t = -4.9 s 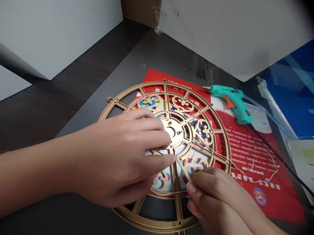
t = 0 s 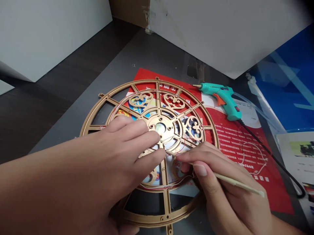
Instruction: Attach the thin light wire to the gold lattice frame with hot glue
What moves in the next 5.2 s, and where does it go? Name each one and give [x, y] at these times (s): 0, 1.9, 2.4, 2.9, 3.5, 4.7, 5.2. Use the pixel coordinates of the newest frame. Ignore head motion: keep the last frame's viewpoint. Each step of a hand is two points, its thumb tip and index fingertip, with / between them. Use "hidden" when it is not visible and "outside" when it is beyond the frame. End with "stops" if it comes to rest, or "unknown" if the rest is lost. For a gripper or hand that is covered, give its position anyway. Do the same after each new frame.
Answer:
thin wooden stick: [216, 175] [219, 187] [214, 191] [224, 182] [216, 189] [219, 173] [215, 166]
left hand: [141, 209]/[164, 164] [133, 199]/[164, 161] [134, 198]/[164, 158] [135, 196]/[161, 159] [134, 199]/[160, 165] [140, 203]/[165, 158] unknown
right hand: [193, 165]/[180, 168] [191, 177]/[172, 173] [191, 174]/[174, 173] [195, 171]/[183, 170] [187, 177]/[174, 182] [193, 162]/[193, 170] [190, 160]/[190, 173]

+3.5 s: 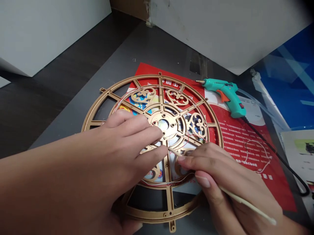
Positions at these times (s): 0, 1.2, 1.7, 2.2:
thin wooden stick: [221, 187] [224, 171] [220, 164] [258, 175]
left hand: [136, 196]/[162, 163] [141, 200]/[167, 155] unknown
right hand: [191, 175]/[177, 180] [197, 160]/[197, 168] [193, 157]/[194, 170] [255, 164]/[220, 163]

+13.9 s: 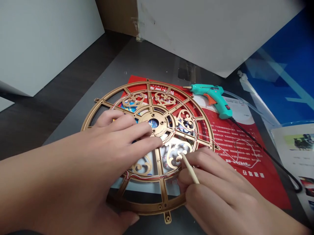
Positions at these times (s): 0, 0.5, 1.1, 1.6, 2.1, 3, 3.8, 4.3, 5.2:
thin wooden stick: [195, 180] [197, 178] [197, 174] [214, 181] [232, 194] [210, 222] [278, 189] [271, 175] [261, 194]
right hand: [177, 185]/[190, 211] [180, 187]/[192, 213] [175, 206]/[196, 211] [179, 222]/[212, 208] [263, 174]/[191, 175] [187, 204]/[176, 177] [239, 148]/[247, 152] [284, 147]/[234, 156] [244, 172]/[226, 155]

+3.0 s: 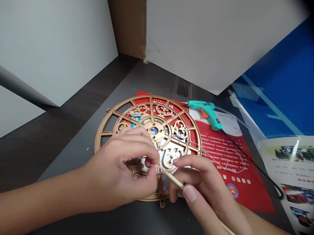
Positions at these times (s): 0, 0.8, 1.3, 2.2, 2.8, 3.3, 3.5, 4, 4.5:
thin wooden stick: [196, 200] [242, 179] [238, 171] [231, 183] [231, 201] [218, 202] [232, 205] [246, 209] [245, 215]
left hand: [154, 155]/[153, 170] [134, 75]/[125, 79] [131, 71]/[121, 76] [181, 150]/[178, 156] [181, 155]/[169, 162] [173, 156]/[163, 165] [169, 155]/[162, 163] [183, 160]/[178, 165] [186, 163]/[184, 172]
right hand: [182, 193]/[174, 169] [218, 151]/[222, 154] [238, 149]/[217, 159] [217, 166]/[210, 157] [203, 183]/[204, 163] [194, 186]/[198, 165] [207, 179]/[210, 167] [215, 179]/[227, 170] [209, 187]/[229, 174]

